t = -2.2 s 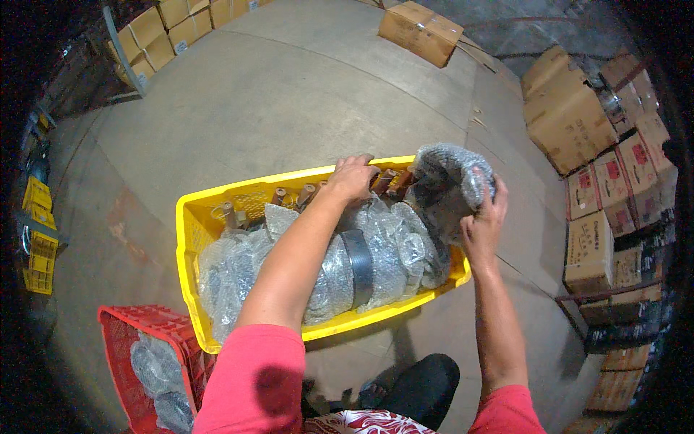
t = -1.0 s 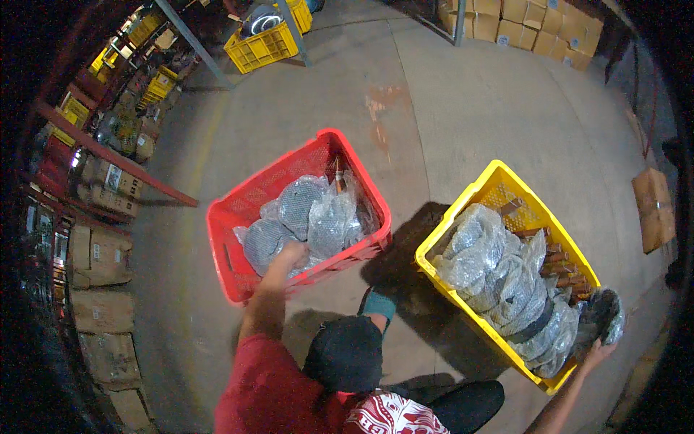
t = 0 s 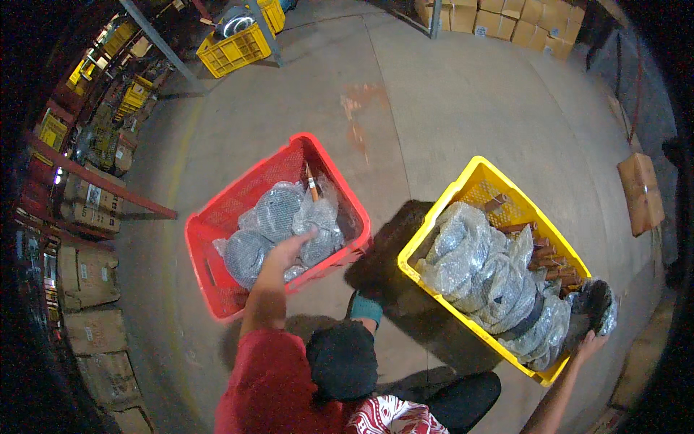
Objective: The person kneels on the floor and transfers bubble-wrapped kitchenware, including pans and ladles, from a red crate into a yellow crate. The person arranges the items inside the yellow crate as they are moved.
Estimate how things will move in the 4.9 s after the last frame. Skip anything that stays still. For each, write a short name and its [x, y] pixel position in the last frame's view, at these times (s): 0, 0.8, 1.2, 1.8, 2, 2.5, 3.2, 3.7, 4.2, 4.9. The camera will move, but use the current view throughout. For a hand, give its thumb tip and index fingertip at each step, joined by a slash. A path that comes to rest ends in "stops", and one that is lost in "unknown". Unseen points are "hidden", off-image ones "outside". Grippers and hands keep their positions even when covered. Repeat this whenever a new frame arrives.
bubble-wrapped pan: [591, 311] [589, 308] [619, 326] [619, 326] [619, 326] [619, 326] [619, 326] hidden hidden hidden
bubble-wrapped pan: [318, 228] [426, 264] [586, 358] [603, 332] [596, 310] [603, 304] [594, 306] [600, 302] [589, 299] [590, 302]
left hand: [311, 230]/[314, 240] [386, 211]/[397, 202] [610, 318]/[610, 325] [616, 281]/[619, 302] [603, 263]/[606, 287] [612, 272]/[602, 287] [599, 280]/[590, 282] [598, 301]/[592, 289] [292, 225]/[295, 229] [339, 241]/[330, 239]
right hand: [592, 331]/[607, 327] [583, 319]/[605, 317] [524, 409]/[586, 393] [589, 357]/[618, 345] [583, 328]/[612, 314] [590, 318]/[616, 310] [571, 322]/[597, 312] [574, 323]/[597, 315] [579, 328]/[605, 326] [582, 334]/[604, 327]

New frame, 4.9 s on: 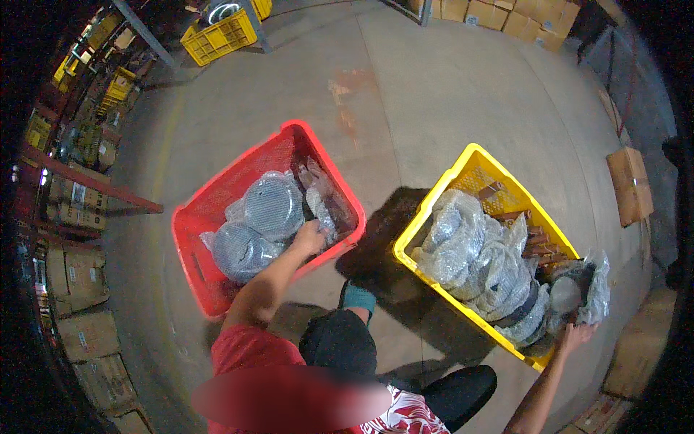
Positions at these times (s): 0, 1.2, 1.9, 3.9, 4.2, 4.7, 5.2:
bubble-wrapped pan: [324, 208] [549, 289] [575, 307] [572, 290] stops
bubble-wrapped pan: [241, 251] [241, 251] [241, 251] [241, 251] [244, 249] [238, 248] [188, 192]
left hand: [326, 230]/[317, 228] [549, 264]/[535, 246] [587, 279]/[581, 284] [285, 209]/[284, 211] [225, 250]/[236, 257] [203, 254]/[225, 238] [157, 241]/[169, 226]
right hand: [572, 322]/[594, 316] [473, 382]/[541, 365] [538, 338]/[585, 336] [566, 336]/[569, 335] [569, 332]/[572, 331] [562, 334]/[569, 332] [554, 336]/[561, 338]

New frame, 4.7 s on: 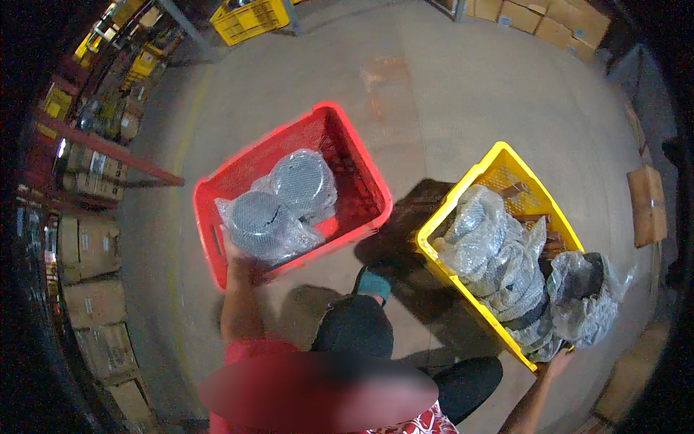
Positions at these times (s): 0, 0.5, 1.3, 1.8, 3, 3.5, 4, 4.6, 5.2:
bubble-wrapped pan: [259, 224] [218, 162] [597, 259] [572, 278] stops
bubble-wrapped pan: [303, 182] [303, 182] [303, 182] [303, 182] [302, 183] [297, 195] [322, 216] [511, 287] [514, 181]
left hand: [223, 227]/[247, 213] [180, 209]/[193, 194] [588, 270]/[584, 267] [556, 303]/[554, 293] [293, 183]/[293, 201] [268, 190]/[282, 193] [257, 203]/[291, 177] [524, 250]/[522, 236] [491, 133]/[508, 142]
right hand: [566, 346]/[573, 345] [558, 346]/[565, 349] [558, 345]/[565, 348] [558, 345]/[565, 348] [563, 349]/[573, 347] [560, 351]/[570, 350] [575, 371]/[581, 372] [526, 328]/[511, 296] [542, 273]/[522, 253]

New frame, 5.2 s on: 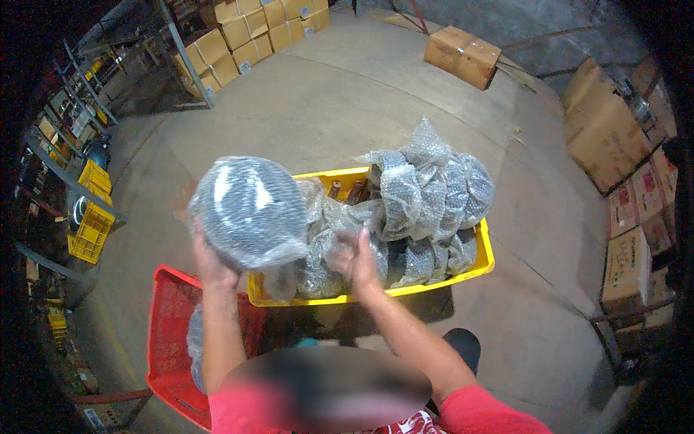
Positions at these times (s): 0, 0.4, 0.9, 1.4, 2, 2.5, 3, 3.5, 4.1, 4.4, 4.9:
bubble-wrapped pan: [252, 213] [218, 245] [264, 222] [312, 185] [356, 191] [377, 198] [331, 189] [374, 198] [389, 188] [380, 195] [380, 195]
left hand: [195, 215]/[220, 200] [165, 254]/[183, 233] [209, 216]/[232, 206] [271, 161]/[288, 163] [336, 162]/[341, 171] [371, 177]/[359, 176] [326, 164]/[326, 158] [386, 187]/[366, 176] [404, 173]/[378, 164] [268, 230]/[261, 221] [209, 330]/[205, 341]
right hand: [359, 227]/[339, 231] [348, 197]/[352, 193] [355, 191]/[347, 193] [371, 197]/[348, 189] [481, 233]/[494, 228] [473, 236]/[489, 224] [472, 238]/[489, 227] [472, 238]/[489, 228] [486, 226]/[500, 218] [491, 226]/[505, 218] [498, 226]/[510, 215]

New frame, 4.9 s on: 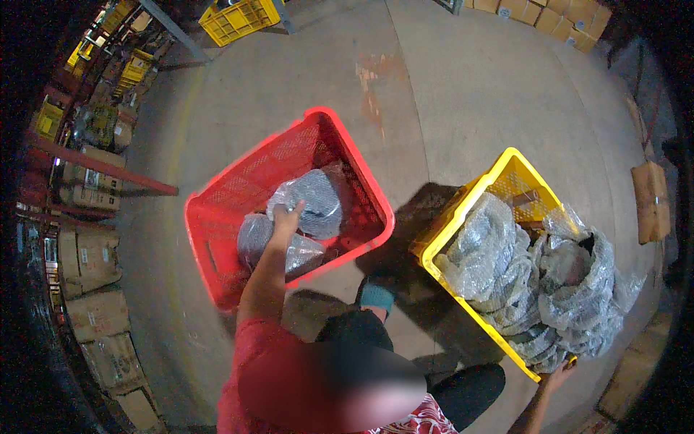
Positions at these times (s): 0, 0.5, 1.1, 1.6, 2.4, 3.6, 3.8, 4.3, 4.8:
bubble-wrapped pan with wooden handle: [264, 243] [264, 243] [264, 243] [263, 227] [563, 295] [611, 269] [615, 257] [614, 229] [665, 295]
left hand: [304, 202]/[285, 204] [310, 185]/[307, 196] [305, 229]/[306, 219] [282, 238]/[295, 231] [505, 155]/[511, 143] [541, 230]/[541, 234] [536, 214]/[537, 208] [533, 219]/[532, 210] [530, 213]/[536, 202]
right hand: [568, 358]/[576, 359] [566, 360]/[576, 361] [566, 358]/[575, 362] [564, 358]/[574, 359] [574, 327]/[549, 277] [608, 237]/[633, 198] [622, 228]/[640, 199] [634, 245]/[647, 214] unknown

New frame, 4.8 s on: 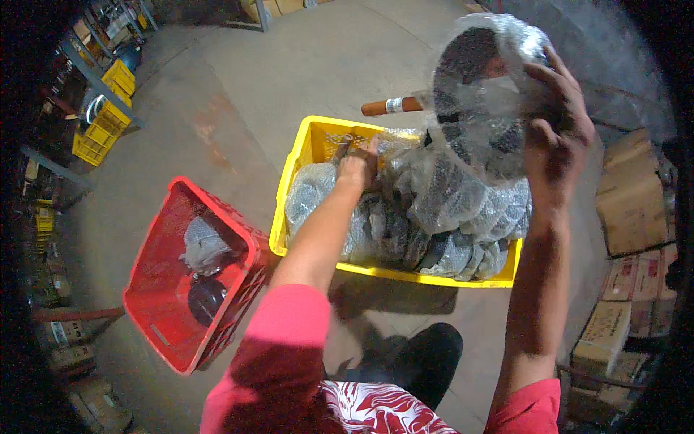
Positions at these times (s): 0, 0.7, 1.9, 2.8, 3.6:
bubble-wrapped pan with wooden handle: [488, 98] [423, 105] [469, 139] [483, 150] [420, 171]
left hand: [370, 154]/[371, 142] [393, 159]/[391, 140] [402, 169]/[409, 139] [382, 158]/[383, 127] [368, 145]/[378, 127]
right hand: [544, 117]/[535, 63] [464, 134]/[450, 65] [503, 169]/[528, 110] [507, 236]/[511, 228] [406, 190]/[409, 189]

